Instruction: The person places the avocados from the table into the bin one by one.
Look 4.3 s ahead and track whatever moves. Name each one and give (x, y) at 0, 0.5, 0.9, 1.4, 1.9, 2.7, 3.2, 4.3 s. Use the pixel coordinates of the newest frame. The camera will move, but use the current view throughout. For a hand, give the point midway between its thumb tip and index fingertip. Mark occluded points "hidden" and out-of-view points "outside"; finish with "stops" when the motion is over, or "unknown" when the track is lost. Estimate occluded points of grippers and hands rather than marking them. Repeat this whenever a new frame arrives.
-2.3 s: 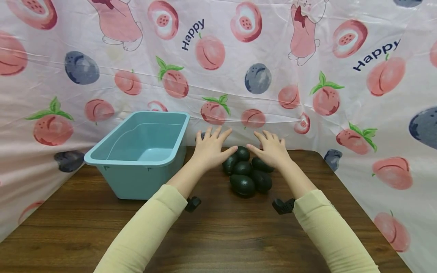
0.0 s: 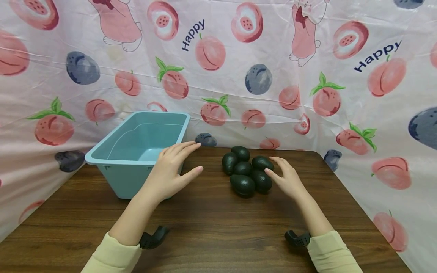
left hand: (194, 157) (175, 158) (162, 159) (153, 162) (147, 164) stops
right hand: (259, 163) (258, 166) (256, 170) (257, 172) (257, 173) (256, 174) (254, 176) (252, 178)

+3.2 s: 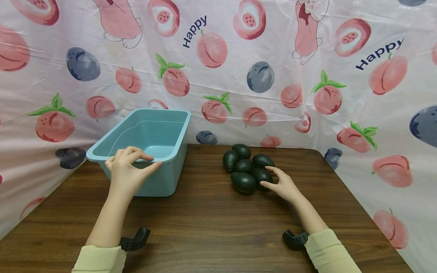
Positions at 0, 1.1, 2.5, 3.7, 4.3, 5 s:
dark green avocado: (262, 178) (262, 178) (264, 176) (265, 171) (265, 168) (263, 162)
right hand: (255, 174) (253, 176) (254, 175) (255, 170) (255, 167) (254, 161)

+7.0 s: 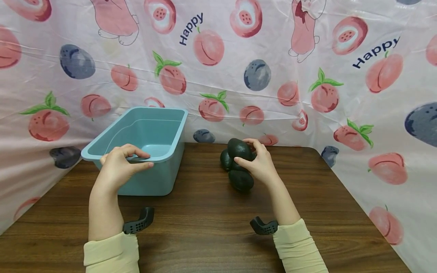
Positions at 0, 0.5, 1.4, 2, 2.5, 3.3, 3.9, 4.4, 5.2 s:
dark green avocado: (240, 150) (233, 150) (222, 146) (212, 143) (205, 139) (191, 137) (179, 138) (170, 139) (163, 136)
right hand: (231, 150) (225, 149) (213, 145) (203, 141) (196, 138) (181, 136) (169, 137) (160, 138) (154, 135)

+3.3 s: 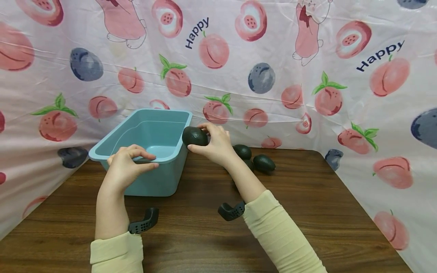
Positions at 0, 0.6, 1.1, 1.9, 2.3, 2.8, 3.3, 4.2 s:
dark green avocado: (195, 138) (183, 139) (174, 140) (168, 137) (165, 137) (163, 143) hidden hidden
right hand: (186, 137) (174, 138) (165, 139) (159, 136) (157, 135) (156, 137) (161, 138) (165, 141)

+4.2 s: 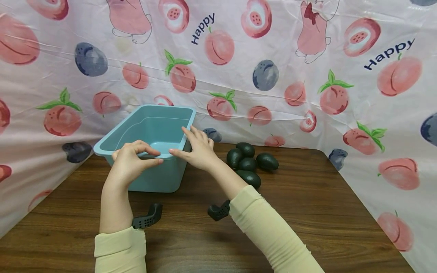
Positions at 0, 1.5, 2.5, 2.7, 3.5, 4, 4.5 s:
right hand: (170, 138) (186, 142) (205, 151) (209, 151) (222, 147) (231, 145) (243, 144)

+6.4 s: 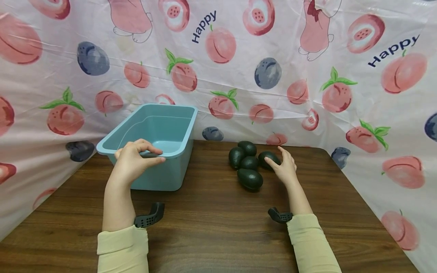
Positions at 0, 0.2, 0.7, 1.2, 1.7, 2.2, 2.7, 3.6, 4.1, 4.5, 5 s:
right hand: (264, 152) (265, 153) (265, 155) (263, 157) stops

